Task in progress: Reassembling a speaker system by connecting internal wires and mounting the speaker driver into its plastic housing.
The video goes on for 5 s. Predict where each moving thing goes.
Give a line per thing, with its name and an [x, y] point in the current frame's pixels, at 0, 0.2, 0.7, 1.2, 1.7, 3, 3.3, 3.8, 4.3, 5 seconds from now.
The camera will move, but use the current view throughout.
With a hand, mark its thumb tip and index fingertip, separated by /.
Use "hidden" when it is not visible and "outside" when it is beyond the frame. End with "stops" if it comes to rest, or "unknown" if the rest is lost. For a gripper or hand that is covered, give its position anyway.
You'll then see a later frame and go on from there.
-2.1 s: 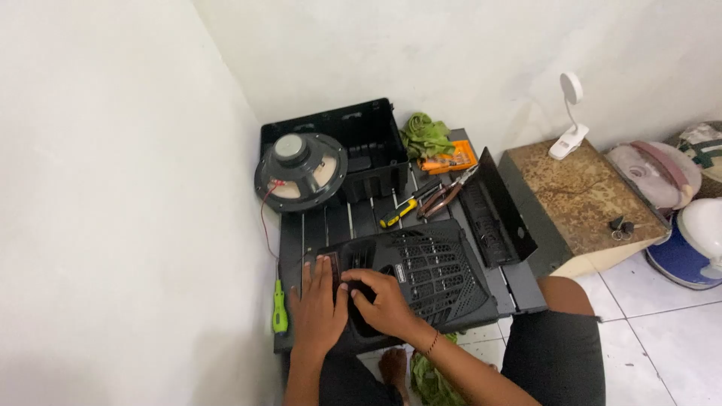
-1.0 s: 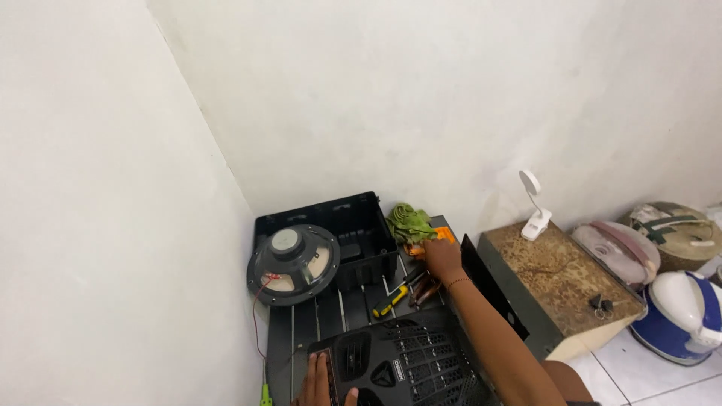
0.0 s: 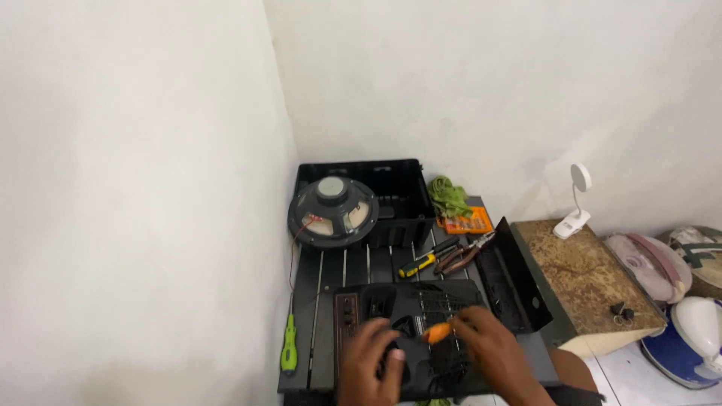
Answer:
small orange and black screwdriver: [438, 333] [438, 344] [440, 376] hidden hidden [325, 367] [322, 374] [332, 364] stops
left hand: [399, 354]/[399, 339] [432, 391]/[446, 363] [438, 382]/[447, 372] [424, 368]/[435, 368] [421, 368]/[430, 382] [335, 363]/[339, 360] [342, 368]/[335, 350] [338, 361]/[343, 343] [340, 361]/[345, 347] [341, 360]/[346, 348]
right hand: [471, 343]/[452, 322] [443, 395]/[436, 386] [451, 383]/[448, 360] [527, 349]/[525, 337] [518, 328]/[518, 320] [378, 358]/[370, 352] [362, 366]/[354, 362] [357, 361]/[351, 363] stops

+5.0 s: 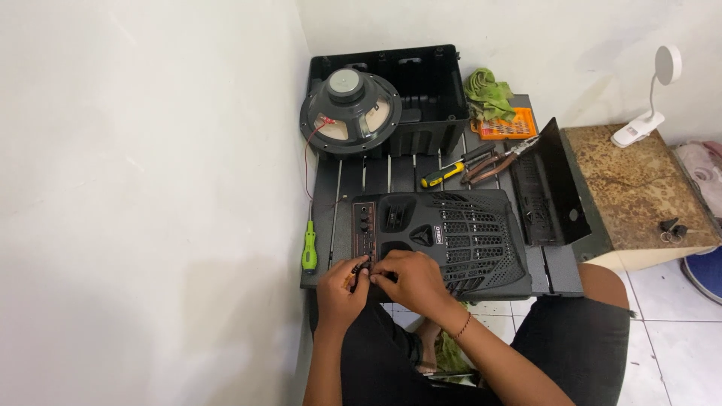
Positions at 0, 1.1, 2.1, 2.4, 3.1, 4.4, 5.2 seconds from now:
small orange and black screwdriver: [353, 274] [352, 276] [350, 278] [349, 278] [346, 280] [345, 285] [375, 281]
left hand: [363, 270]/[368, 259] [362, 270]/[368, 258] [364, 274]/[365, 260] [364, 274]/[366, 261] [358, 275]/[359, 262] [360, 280]/[361, 265] [390, 276]/[392, 272]
right hand: [377, 275]/[371, 273] [375, 274]/[372, 274] [378, 279]/[374, 269] [377, 278]/[380, 278] [555, 259]/[559, 252] [539, 246]/[543, 243] [395, 273]/[392, 271]

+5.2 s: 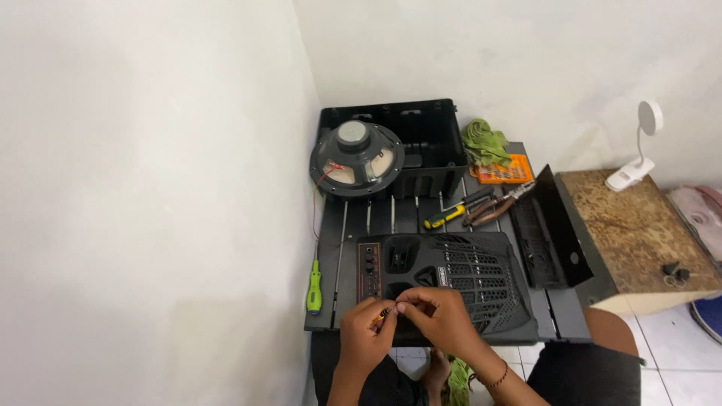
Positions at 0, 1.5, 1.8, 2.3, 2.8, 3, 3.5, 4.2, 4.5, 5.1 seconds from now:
small orange and black screwdriver: [380, 318] [378, 290] stops
left hand: [395, 313]/[397, 309] [387, 295]/[378, 298] stops
right hand: [400, 309]/[397, 307] [380, 241]/[380, 243] [381, 243]/[382, 244] [381, 245]/[377, 242] [380, 244]/[382, 242] [379, 245]/[383, 242] [383, 245]/[378, 240] stops

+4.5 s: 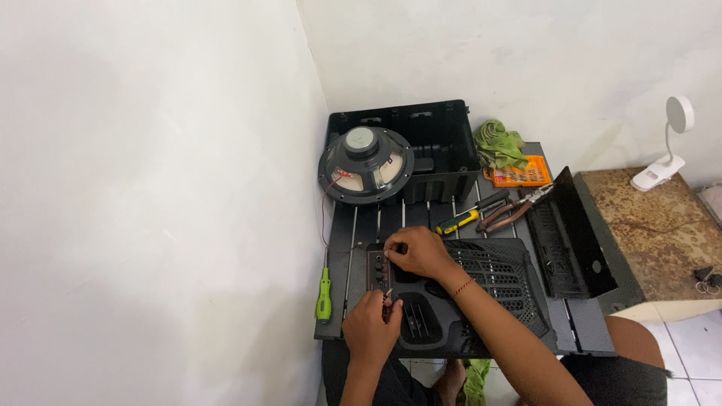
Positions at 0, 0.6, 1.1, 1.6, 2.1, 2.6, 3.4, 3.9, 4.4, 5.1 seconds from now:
small orange and black screwdriver: [386, 298] [385, 298] [386, 298] [385, 297] [384, 297] [384, 297] [383, 296] [373, 296] [374, 299] [367, 302]
right hand: [392, 254]/[389, 252] [393, 256]/[387, 251] [391, 257]/[388, 247] [390, 254]/[391, 253] [389, 253]/[390, 252] [389, 254]/[390, 252] [461, 276]/[463, 264] [564, 316]/[569, 307] [562, 293]/[570, 308] [556, 288]/[561, 288]

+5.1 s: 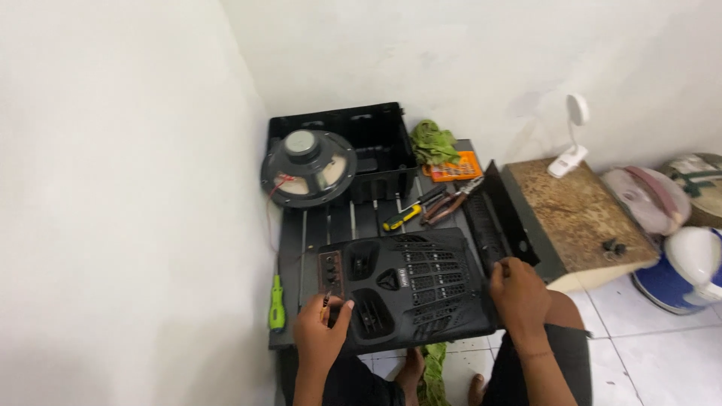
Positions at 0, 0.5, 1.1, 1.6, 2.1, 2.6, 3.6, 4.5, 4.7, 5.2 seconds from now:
small orange and black screwdriver: [326, 302] [315, 337] [315, 336] [315, 336] [316, 336] [316, 335] [317, 341] [315, 340] [316, 338] [298, 317]
left hand: [347, 306]/[339, 306] [329, 333]/[324, 317] [333, 333]/[323, 315] [332, 333]/[324, 316] [333, 333]/[326, 318] [333, 335]/[325, 317] [332, 334]/[331, 326] [330, 332]/[327, 326] [330, 332]/[328, 325] [318, 306]/[313, 295]
right hand: [499, 268]/[504, 268] [353, 313]/[348, 311] [332, 326]/[330, 322] [330, 327]/[328, 323] [330, 326]/[330, 319] [329, 325]/[331, 321] [499, 279]/[500, 261] [516, 283]/[514, 278] [515, 281]/[509, 268] [453, 270]/[445, 256]

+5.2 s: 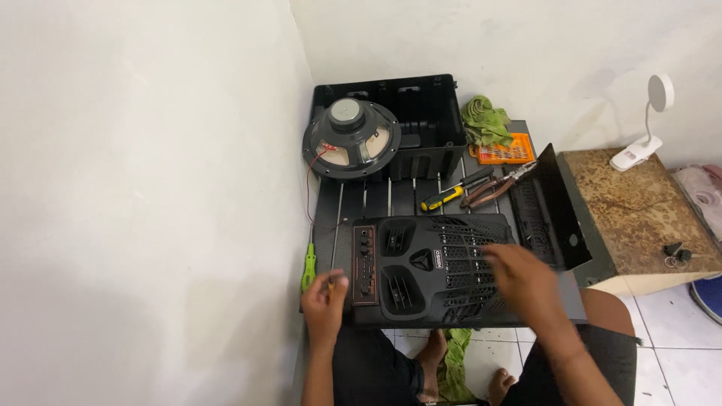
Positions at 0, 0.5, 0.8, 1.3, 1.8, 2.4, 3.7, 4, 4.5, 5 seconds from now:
small orange and black screwdriver: [326, 291] [359, 281] [359, 280] [356, 277] stops
left hand: [346, 283]/[342, 272] [380, 272]/[381, 266] [376, 268]/[377, 264] [372, 265]/[375, 262] [380, 268]/[365, 247] stops
right hand: [492, 262]/[484, 246] [385, 266]/[383, 257] [387, 264]/[383, 260] [382, 264]/[377, 262] [366, 225]/[364, 228] [361, 224]/[365, 229] [360, 230]/[365, 227] stops

